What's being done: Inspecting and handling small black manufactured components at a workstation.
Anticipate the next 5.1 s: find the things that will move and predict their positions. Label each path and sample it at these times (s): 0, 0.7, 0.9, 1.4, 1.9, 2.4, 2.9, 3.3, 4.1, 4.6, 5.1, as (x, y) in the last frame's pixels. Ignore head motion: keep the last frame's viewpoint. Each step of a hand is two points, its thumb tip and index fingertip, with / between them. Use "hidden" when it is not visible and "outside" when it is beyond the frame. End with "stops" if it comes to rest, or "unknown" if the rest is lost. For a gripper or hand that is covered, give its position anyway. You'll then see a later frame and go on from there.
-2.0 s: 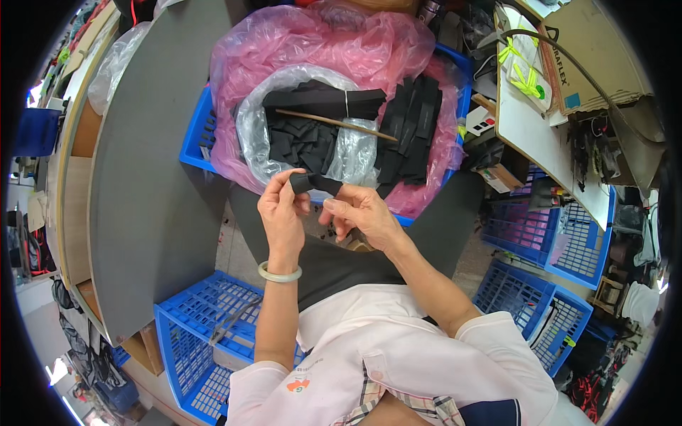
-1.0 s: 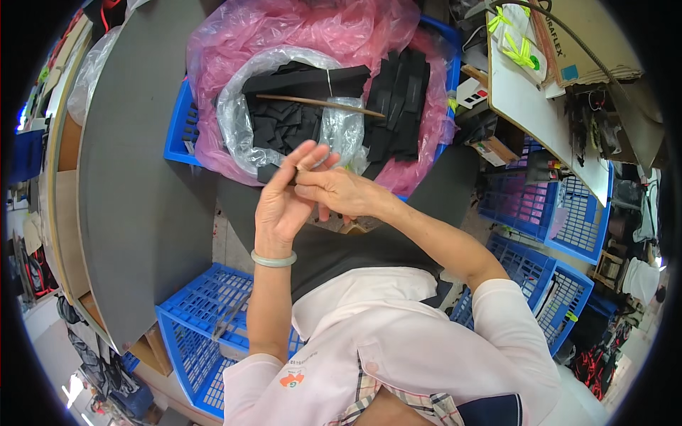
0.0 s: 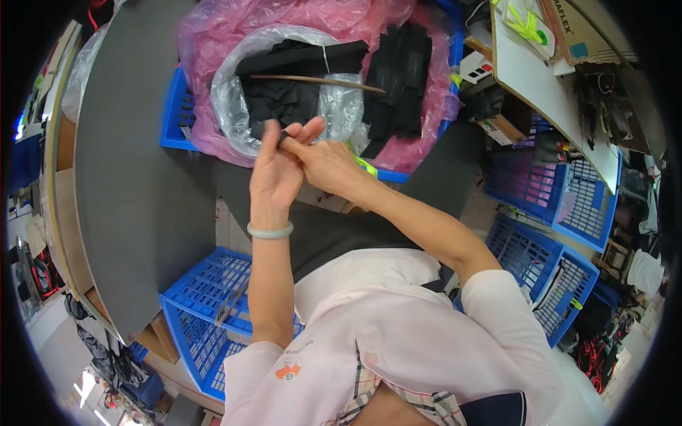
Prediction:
short black fabric sleeve: (275, 135) (265, 160) (274, 160) (278, 176) (272, 160) (273, 138) (260, 124) (240, 128) (215, 135) (212, 124) (207, 148)
wooden stick: (319, 80) (319, 80) (319, 80) (319, 80) (319, 80) (319, 80) (305, 86) (300, 137) (296, 153) (274, 142) (276, 149)
left hand: (276, 122)/(292, 134) (251, 131)/(266, 129) (261, 132)/(276, 131) (272, 143)/(276, 163) (268, 134)/(275, 155) (266, 117)/(285, 121) (240, 106)/(254, 117) (215, 114)/(235, 121) (229, 116)/(238, 137) (226, 115)/(247, 135) (216, 127)/(237, 136)
right hand: (304, 162)/(292, 149) (310, 173)/(280, 149) (315, 186)/(284, 167) (310, 208)/(285, 185) (305, 186)/(287, 174) (298, 157)/(281, 140) (352, 101)/(358, 97) (369, 157)/(370, 152) (354, 172)/(357, 167) (320, 172)/(323, 172) (338, 165)/(340, 159)

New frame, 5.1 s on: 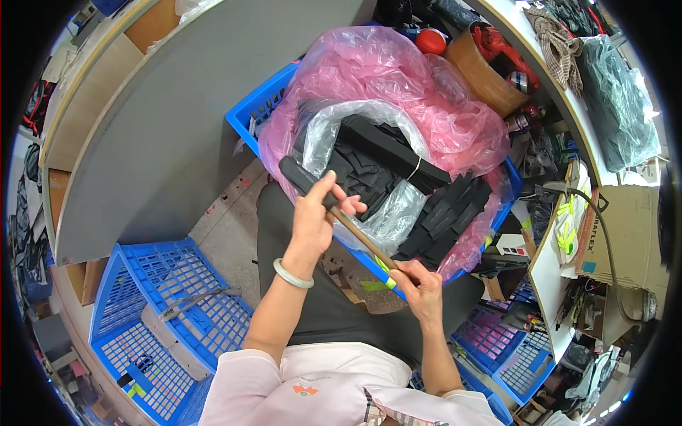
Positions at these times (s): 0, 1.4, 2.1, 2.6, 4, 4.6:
short black fabric sleeve: (305, 181) (307, 175) hidden hidden (364, 215) (367, 209)
wooden stick: (348, 224) (370, 183) (383, 188) stops
long black strap: hidden hidden (397, 152) (513, 136) (420, 260) (408, 260)
left hand: (328, 172)/(340, 196) (311, 164)/(330, 160) (376, 186)/(378, 174) (381, 180)/(377, 176) (366, 198)/(401, 215) (382, 205)/(409, 216)
right hand: (394, 273)/(397, 269) (395, 214)/(400, 210) (389, 145)/(391, 139) (525, 136)/(522, 135) (411, 255)/(420, 256) (391, 250)/(396, 246)

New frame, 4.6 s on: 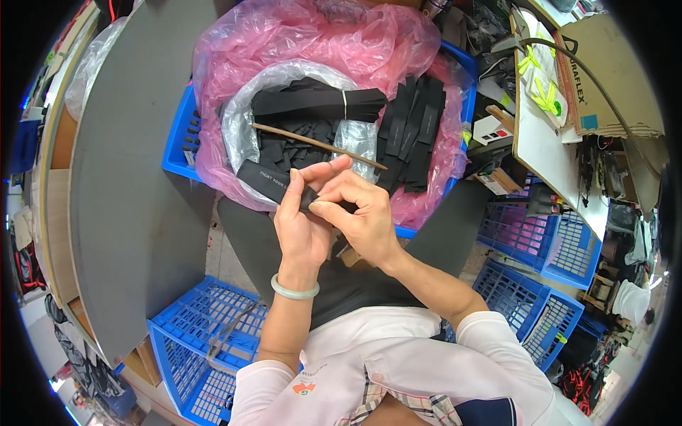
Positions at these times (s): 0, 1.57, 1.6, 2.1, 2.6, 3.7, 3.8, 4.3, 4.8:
short black fabric sleeve: (275, 185) (277, 198) (273, 197) (267, 182) (330, 219) (344, 234) (346, 234) (351, 236) (360, 208)
long black strap: (346, 211) (313, 232) (311, 231) (292, 210) (325, 195) (365, 226) (367, 225) (357, 218) (357, 235)
left hand: (288, 171)/(324, 165) (269, 168)/(273, 171) (260, 167)/(265, 170) (292, 170)/(308, 175) (354, 223)/(371, 232) (366, 226)/(348, 221) (355, 221)/(341, 221) (379, 243)/(377, 249) (372, 217)/(381, 224)
right hand: (321, 210)/(325, 204) (315, 234)/(310, 219) (315, 236)/(308, 219) (342, 214)/(338, 197) (319, 152)/(315, 153) (366, 229)/(367, 219) (366, 221)/(366, 217) (363, 210)/(359, 202) (358, 159)/(364, 171)

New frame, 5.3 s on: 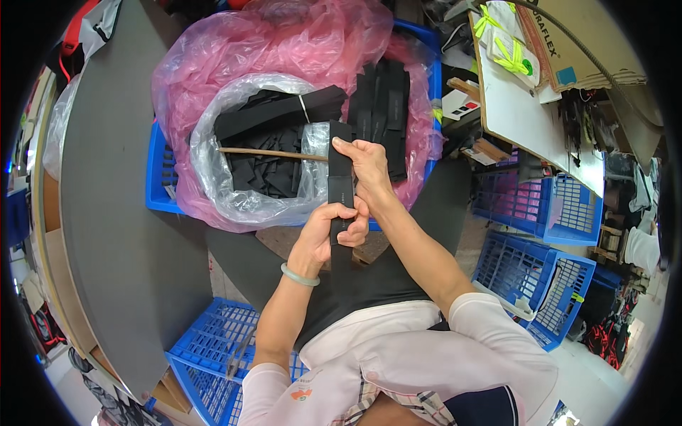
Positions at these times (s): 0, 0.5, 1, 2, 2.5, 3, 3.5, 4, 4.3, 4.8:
short black fabric sleeve: (341, 200) (363, 184) hidden hidden hidden hidden hidden hidden hidden hidden
long black strap: (341, 225) (362, 201) hidden hidden hidden hidden hidden hidden hidden hidden
short black fabric sleeve: hidden hidden hidden (275, 207) (290, 205) (330, 209) (335, 190) (323, 238) (327, 241) (332, 255)
left hand: (351, 209)/(364, 211) (368, 192)/(371, 203) (251, 175)/(244, 180) (249, 220)/(255, 212) (282, 216)/(278, 205) (326, 223)/(326, 220) (328, 215)/(324, 208) (324, 227)/(313, 222) (323, 227)/(313, 227) (324, 228)/(324, 233)
right hand: (338, 139)/(349, 156) (360, 152)/(382, 159) (365, 116)/(369, 110) (284, 181)/(286, 176) (322, 181)/(315, 184) (325, 208)/(323, 197) (333, 206)/(340, 202) (340, 217)/(336, 219) (348, 232)/(335, 217) (352, 245)/(347, 234)

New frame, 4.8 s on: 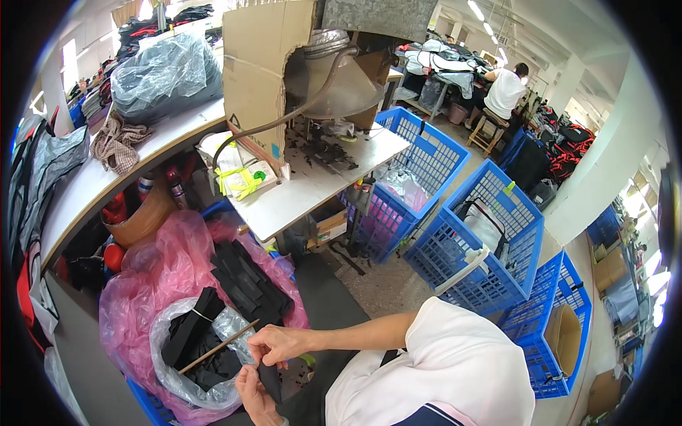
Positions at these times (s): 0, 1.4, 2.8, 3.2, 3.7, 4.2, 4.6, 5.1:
short black fabric sleeve: (270, 378) hidden (240, 364) (232, 363) (225, 347) (234, 352) (239, 360) (252, 359)
left hand: (252, 368)/(257, 371) (263, 358)/(260, 357) (244, 375)/(244, 370) (235, 368)/(243, 371) (215, 356)/(230, 352) (219, 358)/(230, 349) (231, 365)/(241, 365) (256, 366)/(260, 374)
right hand: (269, 363)/(262, 360) (267, 354)/(269, 353) (257, 365)/(239, 355) (252, 361)/(236, 348) (241, 350)/(228, 338) (241, 347)/(235, 344) (238, 353)/(235, 347) (260, 357)/(261, 352)

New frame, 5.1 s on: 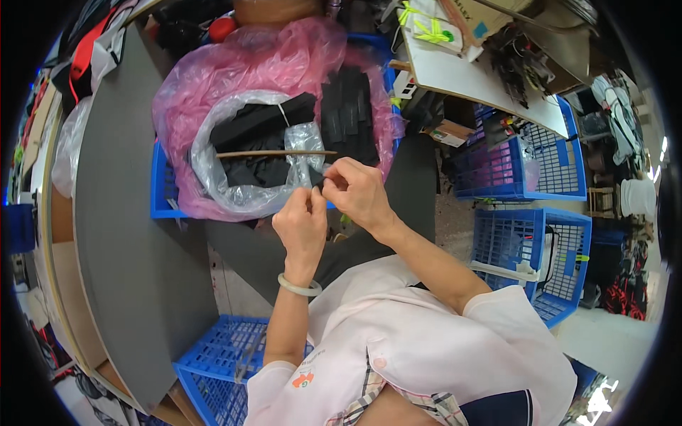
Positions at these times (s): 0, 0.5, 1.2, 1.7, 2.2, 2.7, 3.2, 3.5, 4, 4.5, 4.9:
short black fabric sleeve: (318, 180) (323, 177) (312, 181) (317, 186) (305, 207) (290, 201) (280, 210) (278, 208) (270, 205) (271, 206) (272, 211)
left hand: (316, 189)/(311, 200) (311, 195)/(318, 182) (303, 200)/(305, 178) (292, 196)/(301, 178) (297, 184)/(302, 168) (287, 175)/(294, 196) (258, 186)/(271, 198) (262, 186)/(276, 205) (257, 186)/(268, 197) (243, 190)/(261, 198) (270, 191)/(280, 207)
right hand: (328, 184)/(334, 180) (342, 169)/(340, 157) (331, 175)/(333, 169) (326, 188)/(321, 190) (300, 216)/(305, 229) (301, 219)/(315, 217) (294, 216)/(302, 226) (288, 223)/(292, 225) (278, 207)/(282, 205) (285, 208)/(286, 220) (303, 220)/(292, 216)

